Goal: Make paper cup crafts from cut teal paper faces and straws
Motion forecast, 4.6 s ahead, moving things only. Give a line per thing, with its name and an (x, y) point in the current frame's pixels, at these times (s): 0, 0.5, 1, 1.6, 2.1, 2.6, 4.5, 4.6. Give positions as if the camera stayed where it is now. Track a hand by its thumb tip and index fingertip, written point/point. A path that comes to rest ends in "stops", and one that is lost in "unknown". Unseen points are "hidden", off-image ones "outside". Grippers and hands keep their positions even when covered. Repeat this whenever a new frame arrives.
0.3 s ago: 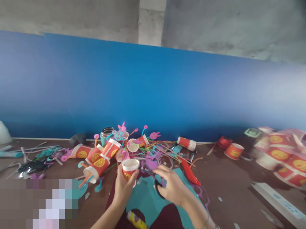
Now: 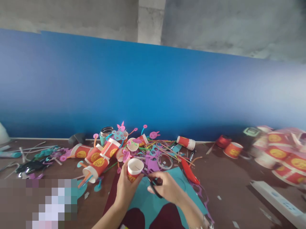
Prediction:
red and white paper cup: (135, 170) (123, 169) (125, 169) (138, 176) (134, 171) (132, 170) (123, 168) (123, 168)
black-handled scissors: (154, 183) (159, 188) (156, 179) (154, 169) (154, 162) (158, 175) (143, 192) (142, 191)
yellow glue stick: hidden hidden hidden (147, 161) (143, 167) stops
left hand: (141, 173)/(130, 160) (129, 166)/(123, 161) (129, 165)/(123, 162) (132, 168)/(135, 163) (135, 170)/(132, 162) (133, 169)/(130, 160) (118, 170)/(117, 164) (119, 169)/(116, 163)
right hand: (149, 189)/(147, 180) (155, 197)/(152, 180) (140, 223)/(134, 217) (144, 169)/(147, 164) (152, 169)/(151, 163) (159, 178)/(155, 175) (135, 200)/(136, 198) (141, 192)/(139, 185)

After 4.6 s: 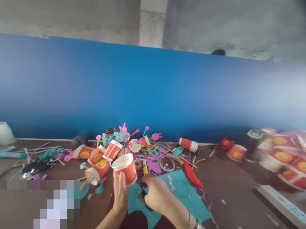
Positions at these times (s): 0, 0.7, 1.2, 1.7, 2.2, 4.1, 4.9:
red and white paper cup: (125, 170) (138, 172) (142, 175) (141, 173) (134, 172) (127, 169) (129, 171)
black-handled scissors: (144, 193) (160, 190) (157, 192) stops
bunch of colored straws: hidden hidden hidden hidden (160, 166) (155, 182) (149, 184)
left hand: (122, 171)/(119, 165) (142, 178)/(133, 166) (147, 180)/(139, 166) (146, 179)/(138, 165) (137, 171)/(133, 165) (121, 170)/(130, 173) (126, 173)/(125, 170)
right hand: (143, 194)/(141, 188) (160, 201)/(158, 176) (169, 163)/(166, 165) (173, 155)/(171, 155) (173, 168)/(169, 169) (174, 181)/(172, 185) (159, 188)/(157, 191)

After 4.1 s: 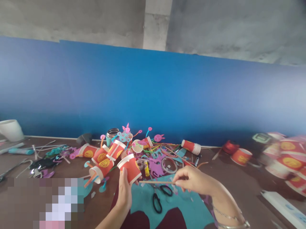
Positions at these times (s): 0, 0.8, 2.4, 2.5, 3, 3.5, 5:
red and white paper cup: (130, 169) (131, 171) (135, 173) (137, 171) (137, 171) (137, 171) (140, 173)
bunch of colored straws: (158, 183) (152, 185) hidden hidden hidden hidden (138, 182)
left hand: (124, 169)/(133, 173) (129, 173)/(127, 170) (140, 177)/(129, 159) (141, 178)/(130, 159) (141, 177)/(128, 157) (139, 176)/(128, 159) (135, 185)/(143, 179)
right hand: (177, 182)/(174, 187) (161, 189)/(159, 192) (162, 187)/(156, 182) (162, 184)/(157, 179) (159, 153)/(157, 155) (157, 150)/(153, 147) (150, 151)/(149, 158)

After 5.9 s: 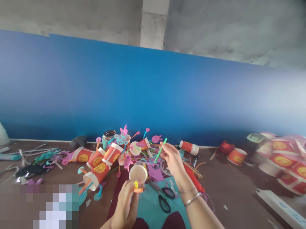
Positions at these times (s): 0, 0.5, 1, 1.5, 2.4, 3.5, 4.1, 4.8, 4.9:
bunch of colored straws: (138, 188) (155, 181) (155, 176) (157, 181) (158, 185) (158, 185) (144, 179) (154, 189) (154, 189)
left hand: (137, 192)/(142, 185) (156, 177)/(160, 182) (157, 177)/(162, 180) (159, 177)/(164, 179) (160, 179)/(165, 181) (163, 180)/(165, 184) (148, 167)/(149, 168) (158, 174)/(162, 178) (158, 173)/(163, 177)
right hand: (162, 145)/(159, 144) (155, 166)/(151, 166) (156, 165)/(153, 155) (155, 166)/(153, 165) (155, 167)/(156, 168) (165, 153)/(165, 157) (150, 185)/(145, 189) (154, 164)/(154, 174) (155, 162)/(154, 172)

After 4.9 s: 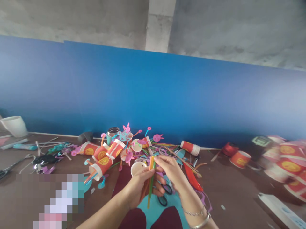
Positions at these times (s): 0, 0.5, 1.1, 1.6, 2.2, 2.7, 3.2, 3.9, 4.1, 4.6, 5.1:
left hand: (156, 167)/(161, 171) (157, 169)/(158, 188) (157, 169)/(159, 174) (154, 165)/(155, 170) (154, 164)/(155, 173) (156, 168)/(157, 176) (158, 170)/(164, 177) (159, 171)/(162, 179) (159, 170)/(163, 177) (154, 165)/(161, 173) (156, 165)/(161, 180)
right hand: (153, 156)/(152, 166) (151, 163)/(153, 167) (152, 157)/(149, 155) (152, 159)/(149, 157) (152, 161)/(151, 153) (150, 160)/(149, 163) (150, 161)/(149, 161) (150, 162)/(147, 158) (151, 161)/(149, 160) (154, 156)/(152, 157) (153, 158)/(151, 157)

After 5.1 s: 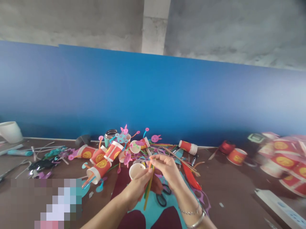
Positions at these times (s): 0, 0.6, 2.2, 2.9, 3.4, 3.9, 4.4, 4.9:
bunch of colored straws: (149, 182) (146, 184) (151, 172) (152, 182) (153, 191) (144, 182) (137, 174) (145, 174)
large clear tape roll: hidden hidden (160, 165) (168, 170) (171, 170) stops
small clear tape roll: hidden hidden hidden hidden hidden (154, 160) (158, 175) hidden
left hand: (154, 166)/(159, 180) (156, 169)/(152, 182) (155, 174)/(154, 178) unknown
right hand: (151, 158)/(149, 158) (148, 160)/(147, 160) (162, 168)/(161, 170) (163, 174)/(158, 170) (141, 169)/(137, 165) (157, 159)/(150, 159) (160, 171)/(159, 178) (152, 177)/(148, 185)

